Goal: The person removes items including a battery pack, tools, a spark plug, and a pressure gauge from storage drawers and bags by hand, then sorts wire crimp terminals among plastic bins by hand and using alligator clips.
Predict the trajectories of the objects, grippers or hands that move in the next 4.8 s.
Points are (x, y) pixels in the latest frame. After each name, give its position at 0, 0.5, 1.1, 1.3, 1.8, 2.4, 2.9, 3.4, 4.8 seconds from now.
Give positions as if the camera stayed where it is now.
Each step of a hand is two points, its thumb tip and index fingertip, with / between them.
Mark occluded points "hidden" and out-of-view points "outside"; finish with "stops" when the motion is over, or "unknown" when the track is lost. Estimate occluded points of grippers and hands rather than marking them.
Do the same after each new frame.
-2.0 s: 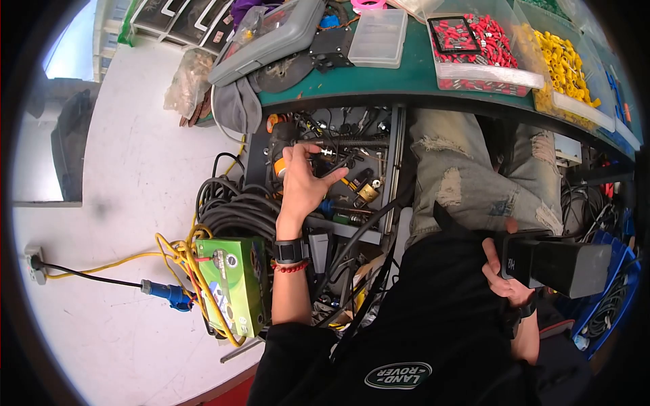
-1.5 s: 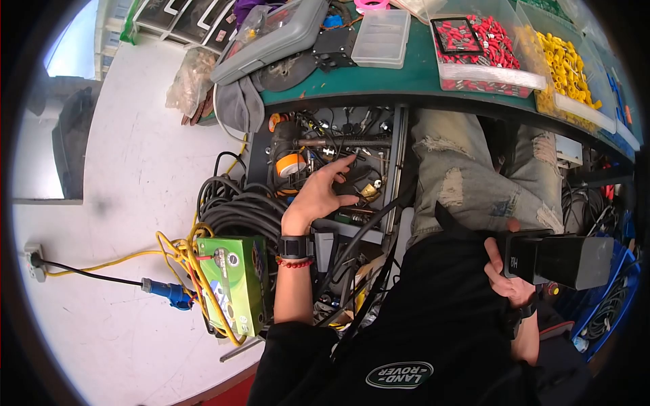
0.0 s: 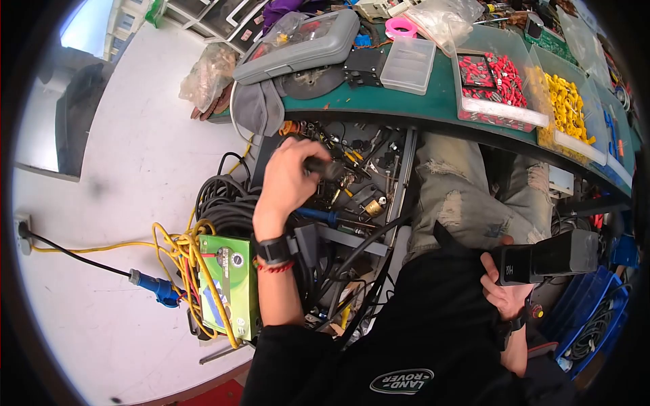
black rubber mallet: (303, 159) (302, 198) (310, 171) (307, 169) (308, 171) (311, 162) (314, 174) (315, 182) (259, 119)
black battery pack: (566, 254) (565, 245) (566, 236) (567, 236) (562, 247) (563, 247) (562, 247) (557, 246) (549, 217)
left hand: (312, 172)/(323, 161) (297, 218)/(315, 205) (326, 195)/(339, 180) (323, 200)/(333, 182) (337, 199)/(346, 180) (330, 161)/(336, 163) (320, 174)/(323, 184) (322, 213)/(322, 228) (332, 279)/(395, 270)

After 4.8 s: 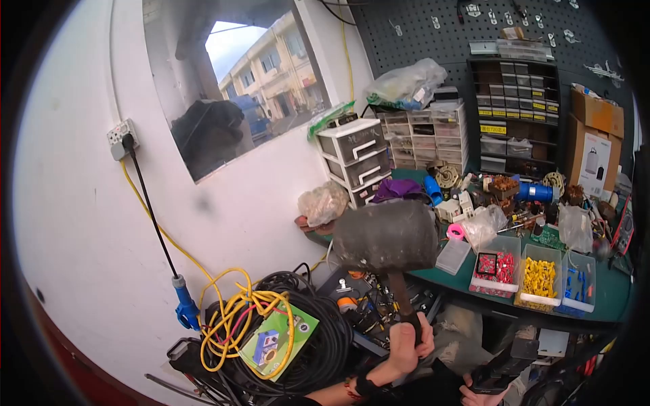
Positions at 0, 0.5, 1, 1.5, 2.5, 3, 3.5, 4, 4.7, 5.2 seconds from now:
black rubber mallet: (390, 259) (390, 261) (468, 263) (314, 286) (396, 240) (299, 292) (346, 306) (303, 295) (329, 312) (366, 293)
black battery pack: (519, 351) (518, 346) (517, 350) (511, 357) stops
left hand: (403, 324)/(421, 339) (398, 318)/(403, 328) (430, 334)/(424, 343) (403, 315)/(392, 333) (402, 318)/(388, 331) (381, 306)/(373, 324) (384, 314)/(372, 332) (382, 309)/(369, 329) (387, 315)/(379, 341) (403, 316)/(386, 337)

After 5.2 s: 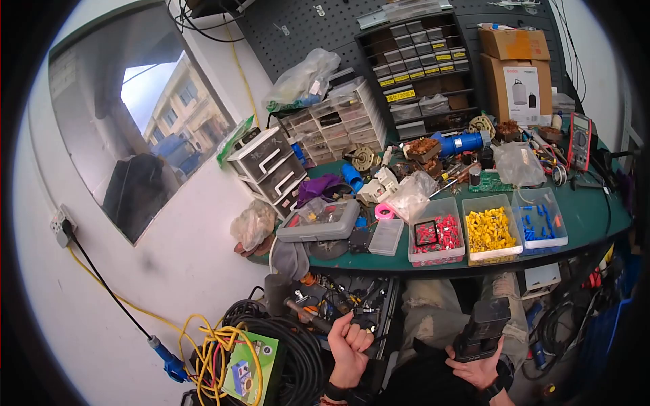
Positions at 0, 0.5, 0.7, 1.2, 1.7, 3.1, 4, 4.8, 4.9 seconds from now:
black rubber mallet: (294, 307) (312, 305) (310, 295) (324, 294) (332, 297) stops
black battery pack: (490, 319) (492, 311) (495, 308) (496, 310) (500, 312) (480, 332) stops
black battery holder: (473, 348) (474, 346) (475, 346) (475, 346) (475, 346) (466, 350) (458, 352) stops
left hand: (347, 315)/(339, 339) (346, 299)/(340, 316) (343, 285)/(338, 303) (353, 291)/(353, 294) (359, 290)/(369, 294) (467, 352)/(466, 316) (464, 357)/(462, 323) (471, 352)/(462, 318) (470, 353)/(462, 318)

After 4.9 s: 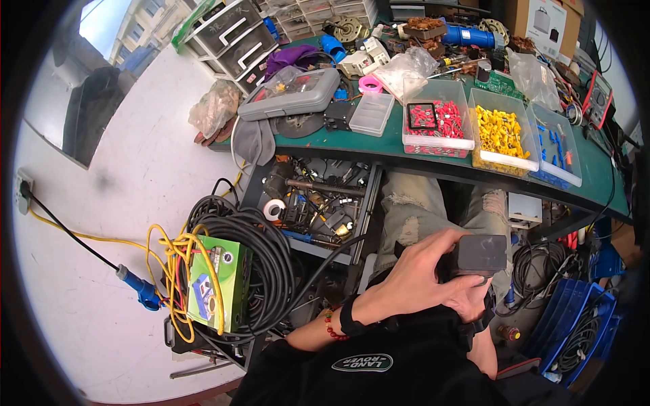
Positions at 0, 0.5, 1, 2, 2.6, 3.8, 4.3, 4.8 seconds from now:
black battery pack: (478, 255) (476, 258) (474, 261) (472, 267) (472, 265) (478, 261) (485, 277) (487, 285)
black battery holder: (447, 271) (447, 273) (447, 277) (444, 280) (445, 279) (448, 276) (451, 282) (452, 287)
left hand: (475, 285)/(470, 235) (475, 286)/(471, 225) (474, 292)/(476, 231) (474, 294)/(479, 236) (478, 292)/(476, 237) (467, 293)/(470, 237) (470, 305)/(480, 253) (465, 308)/(481, 258)
right hand: (499, 254)/(451, 246) (500, 255)/(453, 245) (495, 257)/(456, 248) (491, 259)/(454, 253) (493, 260)/(459, 250) (499, 257)/(448, 251) (461, 285)/(451, 264) (456, 273)/(449, 260)

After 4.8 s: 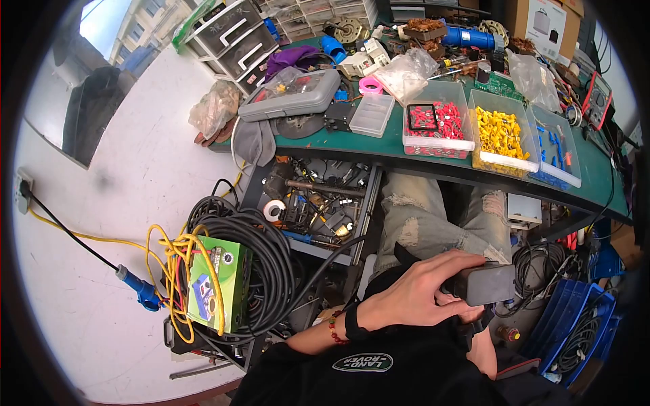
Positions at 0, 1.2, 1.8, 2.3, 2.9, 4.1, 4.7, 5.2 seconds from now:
black battery pack: (486, 285) (491, 274) (464, 265) (458, 221) (424, 198) (363, 273) (335, 193) (322, 164)
black battery holder: (452, 287) (454, 282) (461, 272) (469, 262) (465, 248) (440, 247) stops
left hand: (465, 308)/(481, 258) (474, 304)/(479, 252) (465, 289)/(463, 257) (472, 266)/(467, 227) (453, 288)/(447, 158) (232, 274)/(416, 193) (292, 268)/(321, 128) (265, 158)/(341, 106)
right hand: (456, 274)/(448, 261) (475, 279)/(456, 259) (494, 260)/(457, 242) (459, 285)/(481, 232) (449, 265)/(480, 231) (432, 268)/(466, 238) stops

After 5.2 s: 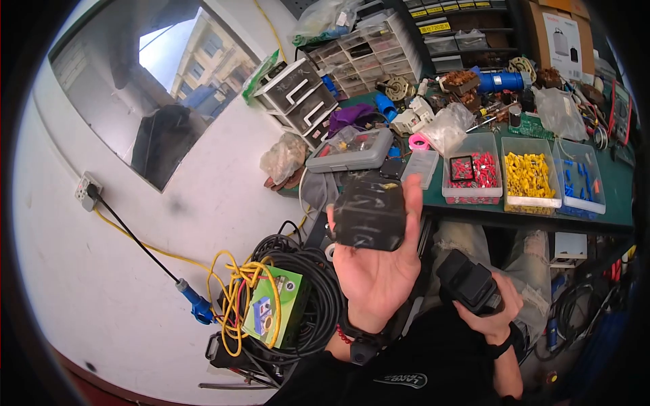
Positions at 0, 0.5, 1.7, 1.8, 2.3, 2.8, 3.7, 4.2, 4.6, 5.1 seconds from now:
black battery pack: (370, 213) (348, 225) (390, 271) (390, 277) (437, 279) (507, 254) (488, 248) (515, 232) (595, 209) hidden
black battery holder: (468, 281) (465, 285) (473, 288) (476, 292) (487, 294) (498, 295) (502, 294) (521, 282) (580, 267) hidden
left hand: (331, 207)/(381, 173) (332, 211)/(382, 181) (316, 284)/(410, 208) (342, 304)/(407, 206) (487, 322)/(405, 221) (519, 297)/(493, 223) (509, 277)/(491, 229) (536, 270)/(525, 209) (610, 251)/(604, 193) unknown
right hand: (462, 300)/(489, 273) (460, 301)/(485, 275) (459, 304)/(485, 279) (458, 304)/(484, 279) (456, 306)/(485, 280) (479, 294)/(499, 285) (481, 297)/(509, 275) (505, 286)/(536, 267) (564, 269)/(594, 254) unknown

